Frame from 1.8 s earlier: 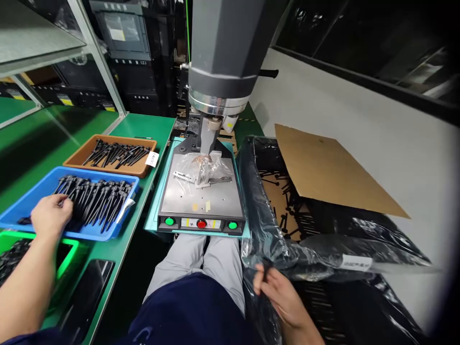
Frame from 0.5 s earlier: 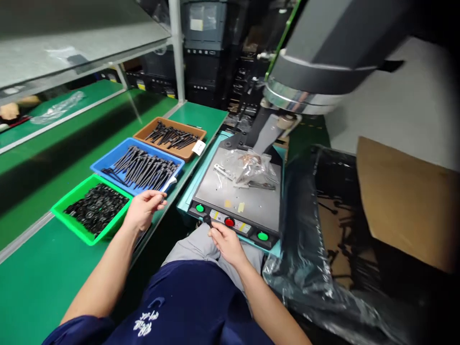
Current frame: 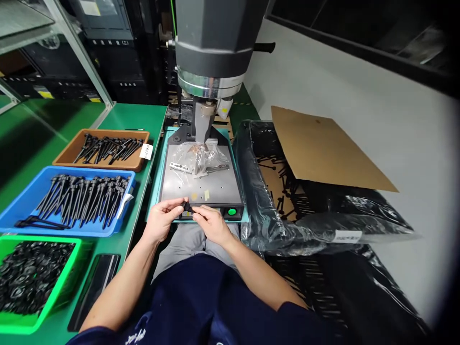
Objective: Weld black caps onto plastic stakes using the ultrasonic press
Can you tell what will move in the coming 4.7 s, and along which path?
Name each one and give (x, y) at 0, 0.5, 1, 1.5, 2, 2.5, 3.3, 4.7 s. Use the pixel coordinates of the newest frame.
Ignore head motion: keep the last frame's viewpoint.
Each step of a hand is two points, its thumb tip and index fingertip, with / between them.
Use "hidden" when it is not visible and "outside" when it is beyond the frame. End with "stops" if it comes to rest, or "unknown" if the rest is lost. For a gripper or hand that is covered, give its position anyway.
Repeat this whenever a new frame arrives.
black plastic stake: (193, 211) (198, 211) (203, 210) (208, 208) (210, 204) (215, 194) (205, 180) (203, 150)
round black cap: (184, 203) (190, 203) (196, 204) (203, 200) (205, 199) (212, 185) (203, 163) (202, 147)
clear plastic film: (198, 159) (198, 159) (198, 159) (198, 159) (198, 159) (198, 159) (198, 162) (187, 166)
left hand: (183, 209)/(183, 200) (189, 207)/(189, 201) (196, 206)/(194, 200) (202, 201)/(202, 197) (204, 198)/(204, 195) (210, 186)/(209, 179) (185, 171)/(185, 172) (179, 175)/(176, 176)
right hand: (194, 215)/(187, 210) (200, 213)/(192, 210) (205, 212)/(197, 206) (208, 208)/(206, 213) (210, 206)/(205, 207) (214, 187)/(210, 185) (201, 161)/(201, 163) (200, 151)/(201, 144)

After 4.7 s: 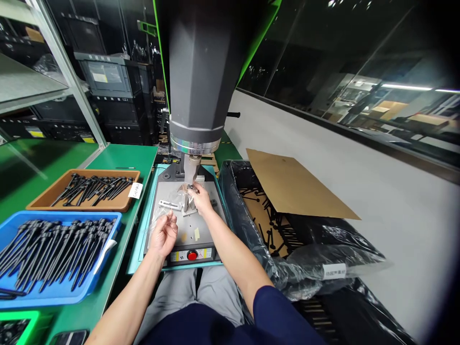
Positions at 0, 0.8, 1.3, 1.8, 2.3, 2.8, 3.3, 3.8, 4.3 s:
clear plastic film: (177, 204) (186, 211) (184, 215) (183, 213) (183, 212) (186, 206) stops
left hand: (169, 216)/(166, 217) (176, 256)/(177, 253) (175, 263)/(173, 263) (174, 263)/(173, 260) (170, 271)/(168, 264) (156, 258)/(144, 249) (155, 258)/(145, 250) (154, 231)/(149, 223) (163, 224)/(164, 219)
right hand: (190, 190)/(190, 184) (214, 194)/(221, 190) (211, 195)/(217, 191) (208, 195)/(212, 191) (222, 208)/(224, 205) (225, 248)/(231, 234) (225, 251)/(232, 236) (223, 235)/(227, 226) (215, 212)/(211, 210)

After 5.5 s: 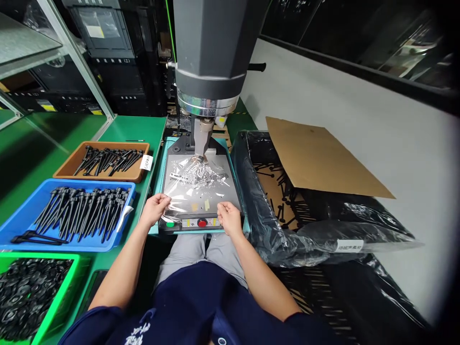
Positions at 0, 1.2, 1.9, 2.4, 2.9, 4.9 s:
black plastic stake: hidden hidden (229, 234) (230, 218) (202, 209) hidden
round black cap: hidden hidden (225, 215) (228, 216) (201, 207) hidden
clear plastic film: (196, 184) (200, 181) (200, 175) (204, 172) stops
left hand: (171, 198)/(168, 202) (182, 188)/(181, 189) (184, 199)/(181, 203) (179, 207)/(175, 200) (197, 222)/(196, 223) (43, 285)/(39, 288)
right hand: (217, 204)/(218, 207) (197, 159)/(198, 155) (225, 211)/(223, 213) (224, 225)/(225, 212) (197, 215)/(200, 201) unknown

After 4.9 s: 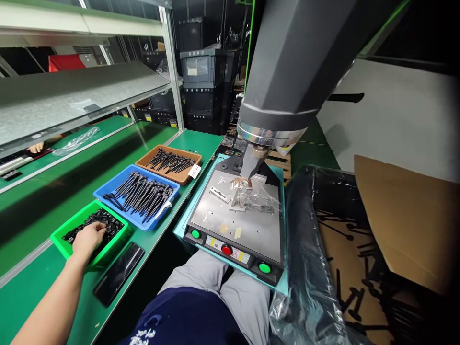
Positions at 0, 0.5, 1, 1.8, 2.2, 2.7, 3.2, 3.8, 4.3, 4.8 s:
clear plastic film: (248, 196) (248, 196) (248, 196) (248, 196) (248, 196) (248, 196) (243, 193) (240, 199) (239, 202) (237, 198)
black plastic stake: hidden hidden (334, 336) (234, 236) (236, 237) (250, 265) (224, 269) (236, 214) (247, 189) (247, 184)
round black cap: hidden hidden (207, 202) (233, 228) (235, 228) (249, 240) (223, 245) (238, 202) (247, 182) (247, 179)

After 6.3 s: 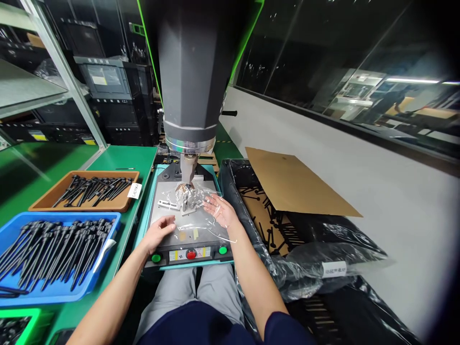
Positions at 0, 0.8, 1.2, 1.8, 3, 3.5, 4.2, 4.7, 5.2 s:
clear plastic film: (194, 209) (192, 201) (191, 201) (189, 200) (189, 200) (185, 207) (188, 213) (187, 208) (186, 207)
black plastic stake: hidden hidden hidden hidden hidden hidden (191, 191) (189, 189) (195, 245)
round black cap: hidden hidden hidden hidden hidden hidden (190, 188) (189, 186) (190, 225)
left hand: (175, 224)/(175, 217) (176, 201)/(172, 192) (175, 203)/(172, 195) (153, 247)/(144, 235) (168, 230)/(162, 218) (186, 235)/(185, 233) (191, 228)/(192, 218) (180, 212)/(177, 195) (184, 221)/(182, 206)
right hand: (215, 198)/(213, 195) (217, 204)/(216, 204) (217, 205)/(216, 205) (228, 248)/(233, 235) (224, 250)/(233, 237) (187, 281)/(183, 278) (190, 194)/(193, 185) (186, 187)/(187, 183) (190, 224)/(193, 228)

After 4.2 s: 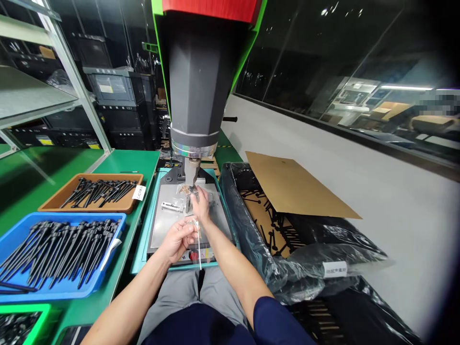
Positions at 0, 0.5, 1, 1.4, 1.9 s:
clear plastic film: (192, 213) (191, 208) (190, 208) (191, 200) (191, 200)
black plastic stake: (194, 193) (192, 191) (199, 245) (197, 278) (191, 235)
round black cap: (193, 190) (192, 188) (194, 224) (195, 271) (191, 231)
left hand: (195, 227)/(196, 218) (185, 211)/(182, 196) (189, 220)/(186, 206) (181, 233)/(174, 224) (192, 251)/(190, 247)
right hand: (193, 196)/(196, 187) (190, 189)/(191, 185) (194, 224)/(196, 228) (193, 282)/(195, 269) (185, 239)/(192, 229)

